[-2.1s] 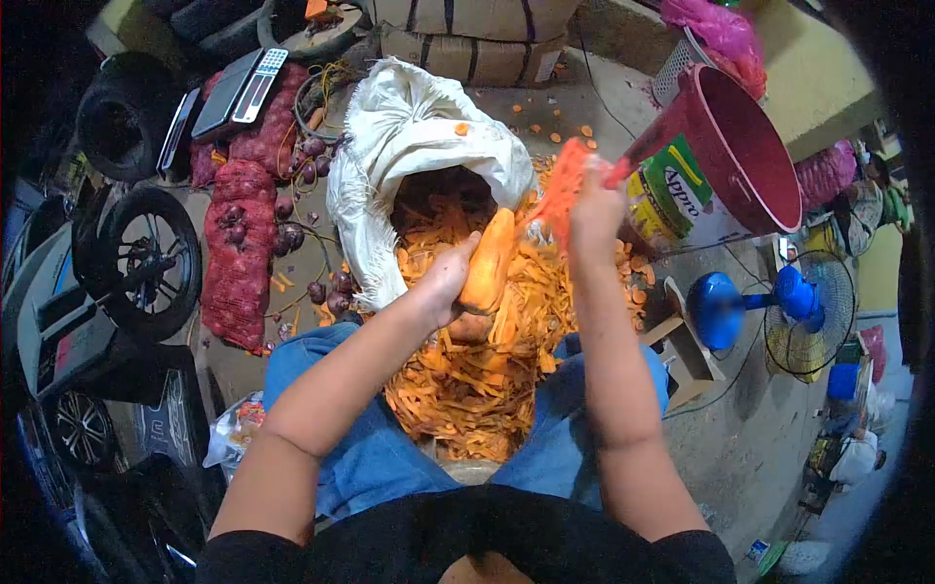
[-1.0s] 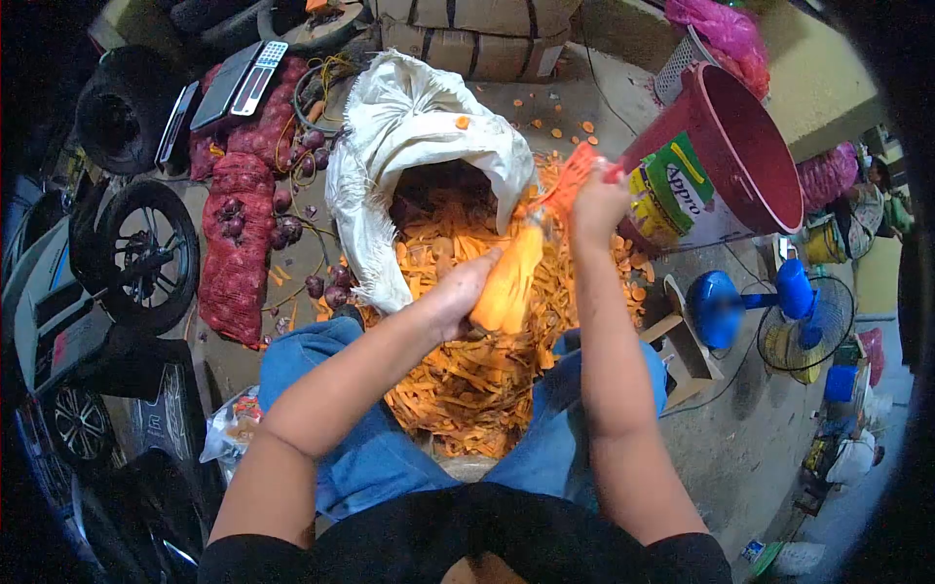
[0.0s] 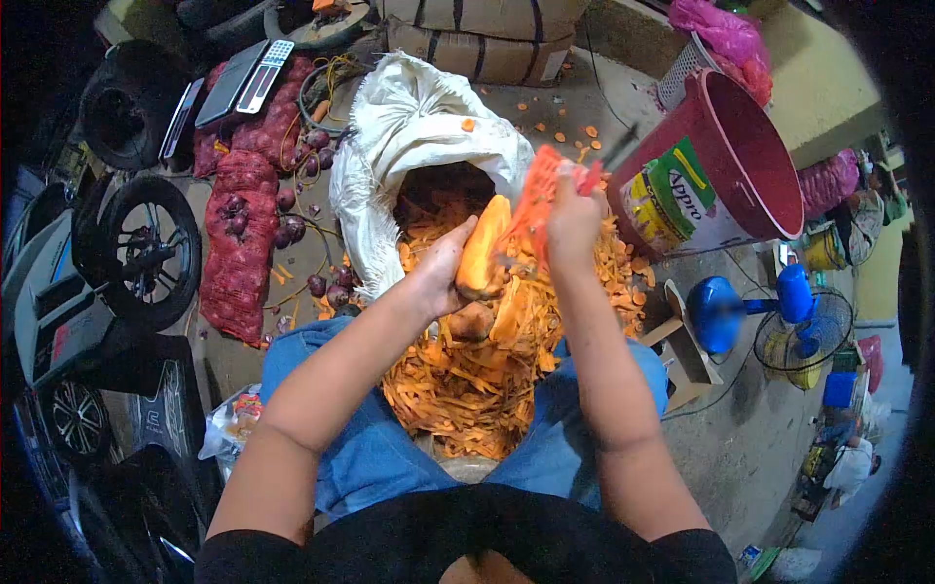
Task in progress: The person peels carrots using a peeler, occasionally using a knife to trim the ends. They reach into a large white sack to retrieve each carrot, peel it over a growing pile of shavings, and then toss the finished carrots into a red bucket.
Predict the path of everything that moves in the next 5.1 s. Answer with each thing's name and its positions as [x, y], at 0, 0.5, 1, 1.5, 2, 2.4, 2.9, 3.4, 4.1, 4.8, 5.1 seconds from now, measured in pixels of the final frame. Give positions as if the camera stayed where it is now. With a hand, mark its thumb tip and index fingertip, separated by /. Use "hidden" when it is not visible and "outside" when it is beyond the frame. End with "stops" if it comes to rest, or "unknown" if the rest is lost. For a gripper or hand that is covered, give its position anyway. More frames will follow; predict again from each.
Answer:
short thick carrot: [484, 248] [515, 291] [485, 269] [492, 272] [467, 239] [480, 247] [471, 244] [483, 265] [486, 259] [479, 276] [482, 265]
orange plastic peeler: [533, 204] [580, 185] [491, 226] [585, 188] [545, 195] [523, 201] [505, 212] [496, 226] [562, 193] [498, 233] [579, 190]
red-handled knife: [593, 175] [628, 174] [550, 172] [640, 172] [598, 157] [573, 169] [566, 166] [543, 184] [621, 171] [556, 183] [636, 178]
left hand: [473, 217]/[505, 234] [507, 252]/[531, 274] [468, 216]/[505, 228] [492, 242]/[523, 264] [454, 202]/[487, 221] [477, 213]/[505, 226] [463, 207]/[496, 217] [472, 218]/[505, 232] [485, 221]/[510, 241] [479, 230]/[505, 249] [480, 227]/[513, 250]
right hand: [569, 166]/[558, 183] [617, 160]/[607, 174] [520, 180]/[513, 196] [620, 163]/[606, 178] [571, 153]/[562, 164] [556, 157]/[550, 169] [535, 166]/[528, 179] [525, 180]/[523, 190] [594, 164]/[582, 184] [525, 190]/[523, 194] [611, 162]/[596, 174]

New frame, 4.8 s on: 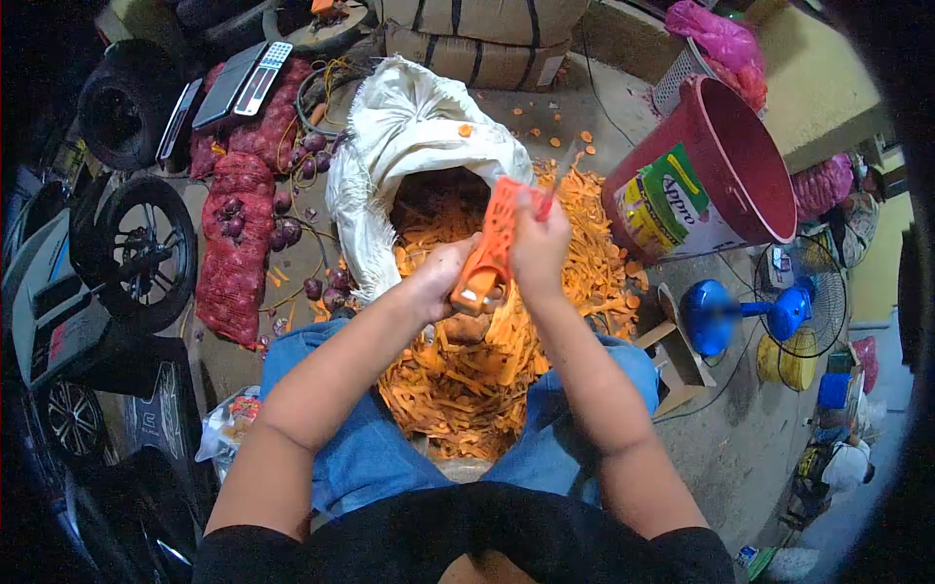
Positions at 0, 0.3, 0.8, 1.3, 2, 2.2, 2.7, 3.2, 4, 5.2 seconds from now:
short thick carrot: [476, 280] [479, 270] [492, 284] [492, 293] [490, 291] [475, 278] [475, 277] [482, 272] [470, 269] [471, 262]
orange plastic peeler: [495, 238] [574, 196] [591, 195] [571, 195] [592, 197] [529, 215] [485, 235] [569, 193] [498, 230] [506, 222]
red-handled knife: [552, 190] [630, 184] [642, 185] [622, 180] [643, 187] [597, 175] [544, 188] [624, 177] [561, 186] [575, 181]
left hand: [477, 236]/[502, 253] [478, 232]/[510, 254] [491, 246]/[512, 266] [498, 250]/[514, 274] [495, 247]/[514, 273] [478, 233]/[504, 252] [470, 224]/[500, 231] [480, 233]/[504, 257] [474, 226]/[504, 245] [482, 227]/[507, 241]
right hand: [521, 196]/[520, 200] [605, 169]/[591, 181] [614, 178]/[605, 195] [602, 168]/[598, 177] [615, 174]/[608, 183] [562, 170]/[555, 186] [514, 185]/[510, 202] [594, 171]/[583, 183] [541, 180]/[534, 193] [545, 175]/[536, 184]

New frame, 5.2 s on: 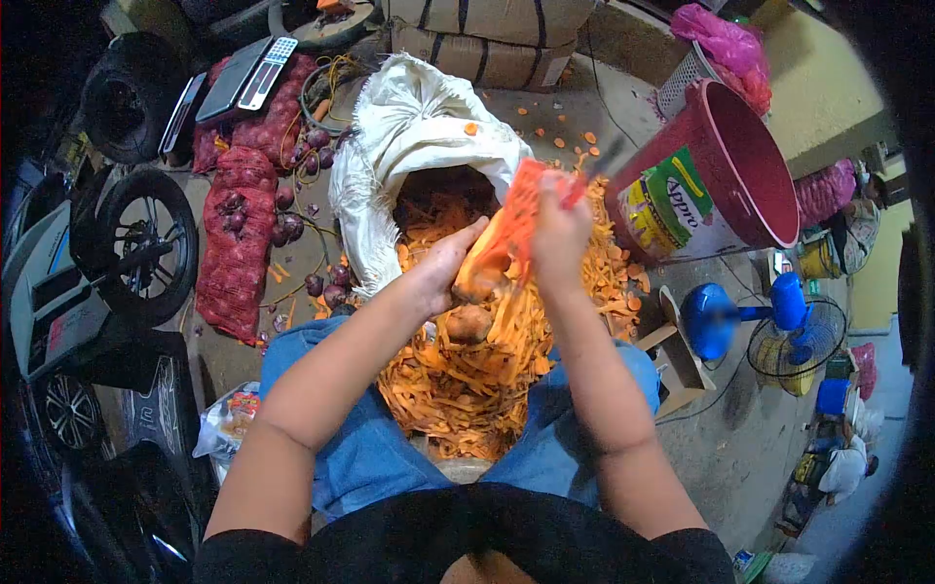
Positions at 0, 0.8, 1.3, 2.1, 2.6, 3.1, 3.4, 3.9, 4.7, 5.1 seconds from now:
short thick carrot: [476, 260] [485, 273] [478, 266] [473, 240] [467, 222] [460, 207] [445, 205] [480, 216] [471, 198] [478, 204]
orange plastic peeler: [513, 220] [496, 229] [501, 228] [560, 193] [547, 224] [511, 265] [506, 251] [502, 257] [511, 262] [512, 265]
red-handled knife: [583, 181] [553, 184] [566, 184] [618, 167] [577, 179] [498, 207] [513, 189] [542, 186] [503, 203] [513, 213]
left hand: [489, 225]/[513, 239] [481, 219]/[509, 231] [480, 217]/[511, 232] [485, 231]/[490, 226] [480, 239]/[467, 219] [476, 228]/[462, 205] [443, 179]/[452, 182] [474, 229]/[481, 194] [476, 234]/[478, 198] [479, 235]/[475, 201]
right hand: [553, 174]/[544, 183] [525, 187]/[522, 199] [530, 183]/[526, 193] [589, 161]/[583, 168] [555, 179]/[554, 185] [507, 228]/[511, 226] [504, 215]/[506, 219] [511, 192]/[494, 192] [512, 228]/[515, 215] [518, 229]/[523, 224]

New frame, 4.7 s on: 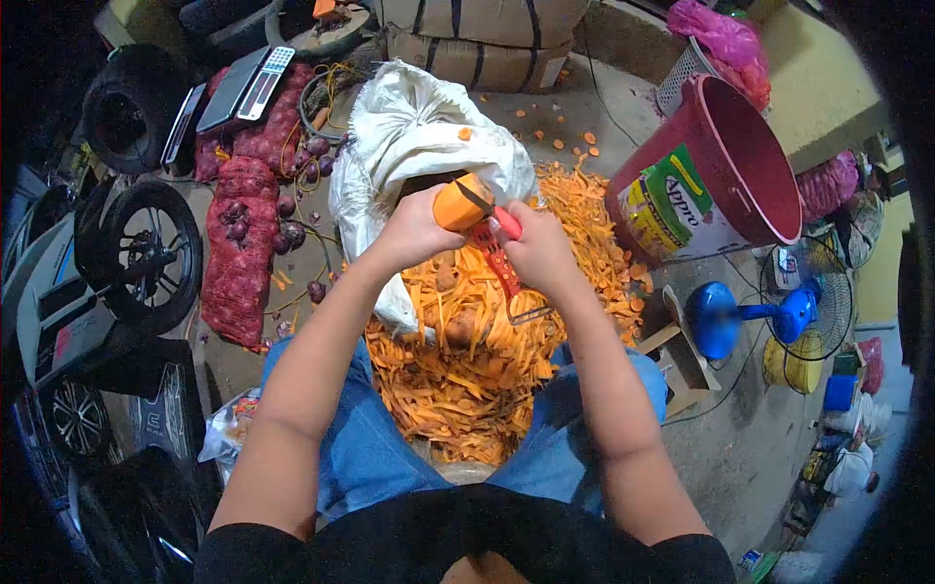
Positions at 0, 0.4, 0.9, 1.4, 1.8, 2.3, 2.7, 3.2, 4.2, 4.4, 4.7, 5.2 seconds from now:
short thick carrot: [459, 204] [467, 210] [473, 218] [489, 237] [485, 239] [497, 266] [498, 256] [500, 235] [507, 247] [500, 271] [518, 278] [803, 172]
orange plastic peeler: [501, 267] [503, 270] [505, 275] [485, 296] [509, 274] [624, 215] [637, 235] [563, 282] [595, 261] [624, 234] [698, 233] [715, 234]
red-handled knife: [492, 209] [502, 218] [511, 224] [512, 215] [514, 208] [676, 171] [681, 190] [541, 252] [609, 206] [660, 200] [757, 217] [776, 227]
left hand: [464, 240]/[466, 204] [468, 241]/[464, 207] [473, 242]/[466, 212] [487, 257]/[483, 219] [504, 268]/[491, 209] [497, 246]/[483, 244] [488, 226]/[499, 245] [487, 212]/[504, 233] [496, 219]/[509, 238] [509, 248]/[494, 255] [536, 275]/[512, 254] [724, 149]/[721, 115]
right hand: [502, 233]/[504, 220] [508, 234]/[513, 229] [506, 232]/[510, 232] [461, 251]/[460, 231] [501, 227]/[502, 233] [642, 174]/[634, 180] [657, 194]/[651, 207] [560, 260]/[570, 248] [609, 226]/[614, 226] [644, 202]/[646, 208] [727, 206]/[718, 209] [749, 214]/[743, 213]

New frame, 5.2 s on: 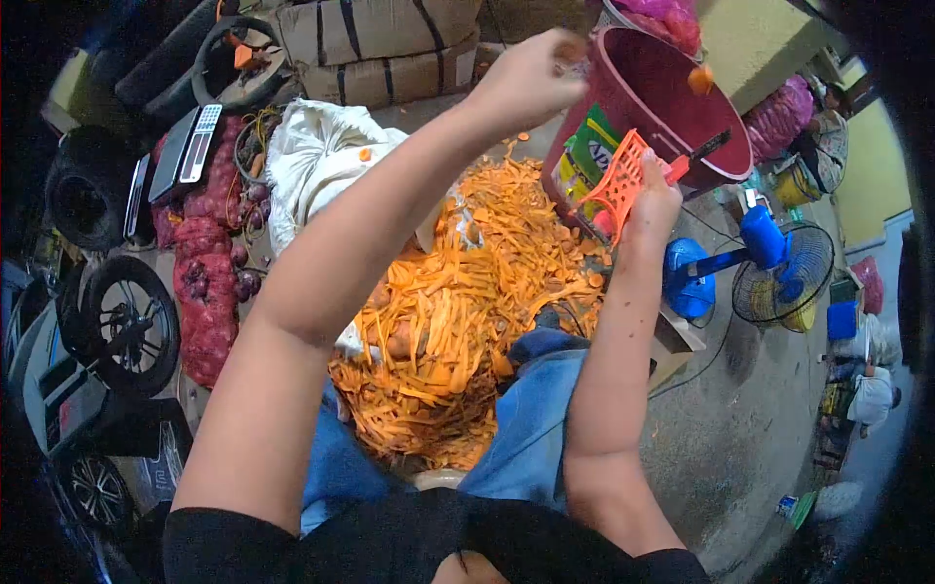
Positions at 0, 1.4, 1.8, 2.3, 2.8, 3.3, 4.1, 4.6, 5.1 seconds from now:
long large carrot: hidden hidden hidden hidden hidden hidden [349, 264] [375, 262] [399, 285]
orange plastic peeler: [615, 187] [474, 201] [472, 195] [457, 193] [459, 198] [452, 200] [412, 209] [388, 221] [513, 161]
red-handled knife: [691, 158] [500, 141] [497, 137] [478, 135] [477, 148] [475, 146] [465, 147] [436, 154] [560, 148]
large white woven sack: [336, 182] hidden hidden hidden hidden hidden [311, 205] stops
right hand: [652, 152]/[644, 154] [474, 157]/[482, 169] [473, 153]/[479, 163] [456, 151]/[462, 161] [457, 158]/[464, 168] [451, 159]/[458, 170] [427, 158]/[418, 170] [403, 169]/[403, 196] [546, 136]/[543, 149]

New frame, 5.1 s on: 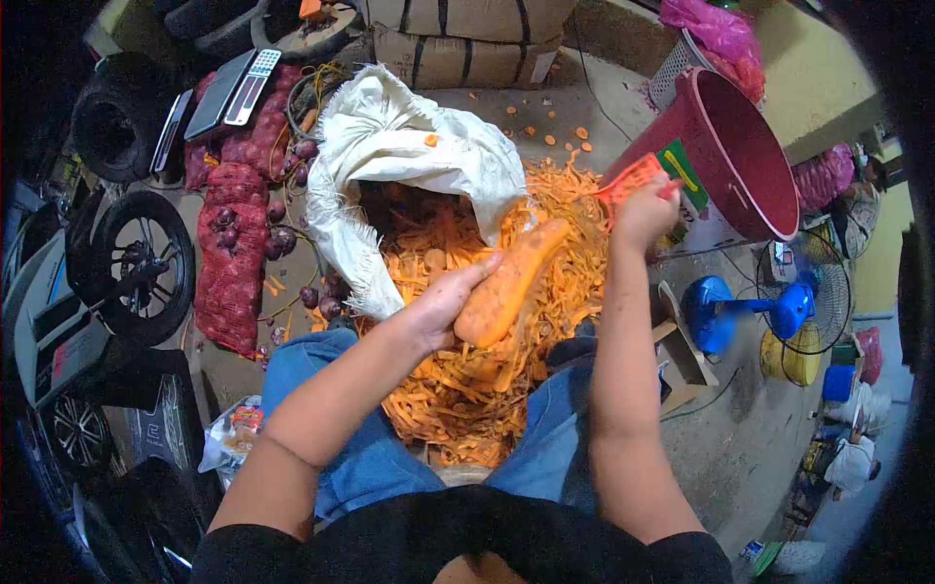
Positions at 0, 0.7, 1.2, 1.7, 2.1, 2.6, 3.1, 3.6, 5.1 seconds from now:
long large carrot: [508, 285] [504, 296] [476, 280] [501, 284] [472, 274] [469, 251] [500, 294] [473, 254] [503, 298]
orange plastic peeler: [625, 185] [565, 193] [484, 234] [611, 180] [551, 183] [503, 216] [550, 193] [530, 189] [564, 191]
red-handled knife: [671, 187] [615, 178] [542, 193] [657, 177] [613, 166] [571, 169] [599, 177] [598, 160] [615, 171]
left hand: [490, 250]/[517, 268] [490, 254]/[518, 267] [469, 222]/[501, 227] [485, 248]/[515, 271] [471, 229]/[493, 237] [462, 218]/[492, 224] [492, 243]/[518, 260] [471, 216]/[495, 229] [494, 247]/[517, 270]
right hand: [662, 173]/[653, 182] [605, 162]/[599, 174] [524, 182]/[517, 196] [642, 166]/[632, 180] [599, 155]/[590, 167] [539, 168]/[529, 179] [584, 165]/[580, 175] [576, 151]/[567, 163] [599, 159]/[592, 171]

